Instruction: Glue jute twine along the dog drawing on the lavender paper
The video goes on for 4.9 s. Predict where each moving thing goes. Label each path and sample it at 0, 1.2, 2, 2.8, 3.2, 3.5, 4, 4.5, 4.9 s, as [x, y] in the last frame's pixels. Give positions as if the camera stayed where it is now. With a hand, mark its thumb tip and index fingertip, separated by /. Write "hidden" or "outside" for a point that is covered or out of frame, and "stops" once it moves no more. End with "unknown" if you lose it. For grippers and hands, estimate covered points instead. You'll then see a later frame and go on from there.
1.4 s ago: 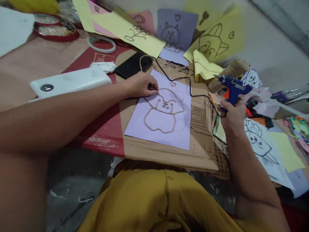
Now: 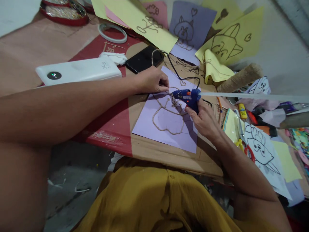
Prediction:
blue hot glue gun: [189, 97] [189, 96] [188, 96] [194, 94] [219, 97] [229, 101] [223, 104] [224, 107] [224, 107]
left hand: [167, 90]/[167, 90] [167, 90]/[167, 90] [167, 90]/[166, 89] [166, 92]/[166, 91] [165, 93]/[165, 94] [163, 95]/[163, 96] stops
right hand: [186, 108]/[186, 101] [184, 106]/[185, 101] [184, 107]/[184, 102] [190, 106]/[189, 103] [213, 105]/[213, 105] [226, 105]/[229, 105] [227, 105]/[230, 105] [176, 99]/[169, 95] [173, 98]/[166, 97]

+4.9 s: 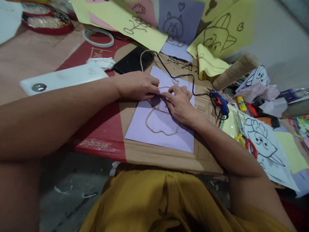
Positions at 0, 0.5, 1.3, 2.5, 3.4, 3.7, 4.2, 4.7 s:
scissors with yellow and red handles: [245, 138] [245, 138] [245, 138] [245, 138] [242, 137] [248, 150] [239, 147] [187, 118]
left hand: [155, 96]/[156, 98] [155, 95]/[156, 97] [156, 95]/[157, 96] [157, 93]/[159, 93] stops
right hand: [167, 98]/[160, 97] [166, 98]/[162, 91] [164, 99]/[162, 95] [164, 97]/[161, 94] [240, 144]/[240, 138] [245, 156]/[250, 148] [232, 158]/[241, 137] [194, 130]/[190, 113]

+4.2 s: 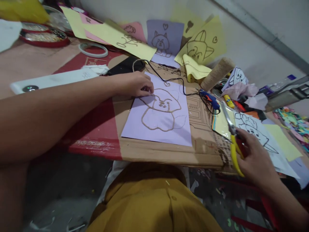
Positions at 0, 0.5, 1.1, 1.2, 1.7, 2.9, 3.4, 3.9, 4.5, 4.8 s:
blue hot glue gun: [211, 99] [211, 99] [211, 99] [211, 99] [211, 99] [211, 99] [208, 96] [226, 86] [182, 76] [173, 85]
scissors with yellow and red handles: [234, 136] [182, 115] [178, 112] [178, 112] [178, 113] [239, 132] [241, 134] [244, 135] stops
left hand: [150, 94]/[151, 95] [151, 93]/[152, 94] [151, 94]/[152, 95] [151, 94]/[152, 95] [151, 94]/[153, 94] [152, 87]/[155, 88] [151, 86]/[154, 87] [150, 85]/[153, 87] [147, 80]/[152, 82] [147, 81]/[152, 82]
right hand: [230, 149]/[233, 126] [189, 126]/[183, 110] [185, 122]/[179, 107] [184, 122]/[178, 108] [182, 121]/[178, 109] [238, 123]/[239, 120] [208, 103]/[210, 107] [221, 100]/[227, 96] [181, 93]/[181, 85] [179, 92]/[174, 94]

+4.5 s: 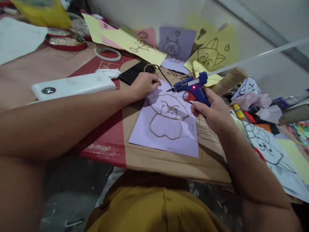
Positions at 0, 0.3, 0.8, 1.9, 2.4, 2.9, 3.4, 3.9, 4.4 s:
blue hot glue gun: [194, 86] [184, 94] [179, 94] [184, 96] [181, 98] [180, 98] [181, 97] [180, 97] [182, 97]
left hand: [157, 85]/[161, 87] [157, 86]/[161, 87] [157, 86]/[161, 87] [165, 96]/[164, 94] stops
right hand: [192, 103]/[192, 94] [189, 102]/[183, 102] [183, 101]/[179, 103] [188, 107]/[185, 107] [185, 108]/[183, 108] stops

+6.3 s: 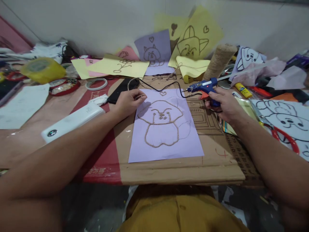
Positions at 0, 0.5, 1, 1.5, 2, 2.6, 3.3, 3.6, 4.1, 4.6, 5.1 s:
blue hot glue gun: [206, 86] [205, 89] [206, 88] [206, 88] [206, 87] [205, 88] [202, 88] [208, 82] [228, 60] [202, 83] [200, 86]
strand of jute twine: [129, 83] [129, 84] [129, 84] [129, 84] [129, 85] [129, 85] [130, 84] [135, 81] [153, 77] [135, 80] [133, 83]
left hand: [146, 98]/[145, 100] [147, 99]/[146, 101] [147, 100]/[147, 102] [147, 101]/[148, 102] [147, 103]/[148, 103] [147, 103]/[148, 103] [144, 101]/[148, 97] [146, 89]/[141, 98] [161, 70]/[158, 77] [162, 83]/[161, 89] [158, 79]/[156, 84]
right hand: [206, 93]/[205, 93] [205, 95]/[206, 96] [206, 95]/[206, 94] [205, 95]/[206, 95] [206, 93]/[205, 94] [207, 92]/[206, 95] [203, 95]/[202, 94] [206, 91]/[205, 89] [217, 77]/[222, 72] [195, 97]/[197, 94] [195, 97]/[196, 95]

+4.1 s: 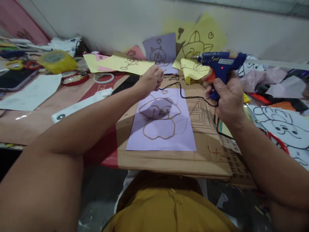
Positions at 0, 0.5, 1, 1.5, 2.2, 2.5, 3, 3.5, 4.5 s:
blue hot glue gun: [223, 64] [199, 84] [198, 86] stops
strand of jute twine: [155, 75] [139, 77] [137, 79] [135, 79] [134, 79] [135, 80] [135, 80] [138, 79] [137, 82]
left hand: [164, 69]/[160, 75] [164, 82]/[162, 87] [160, 77]/[158, 82] [161, 83]/[158, 89] [164, 85]/[161, 88] [165, 88]/[164, 89] [168, 86]/[166, 91] [170, 85]/[168, 89] [169, 88]/[167, 93]
right hand: [212, 78]/[217, 74] [193, 95]/[194, 93] [192, 96]/[194, 94] [193, 95]/[195, 93] [192, 96]/[195, 94] [192, 96]/[194, 94] stops

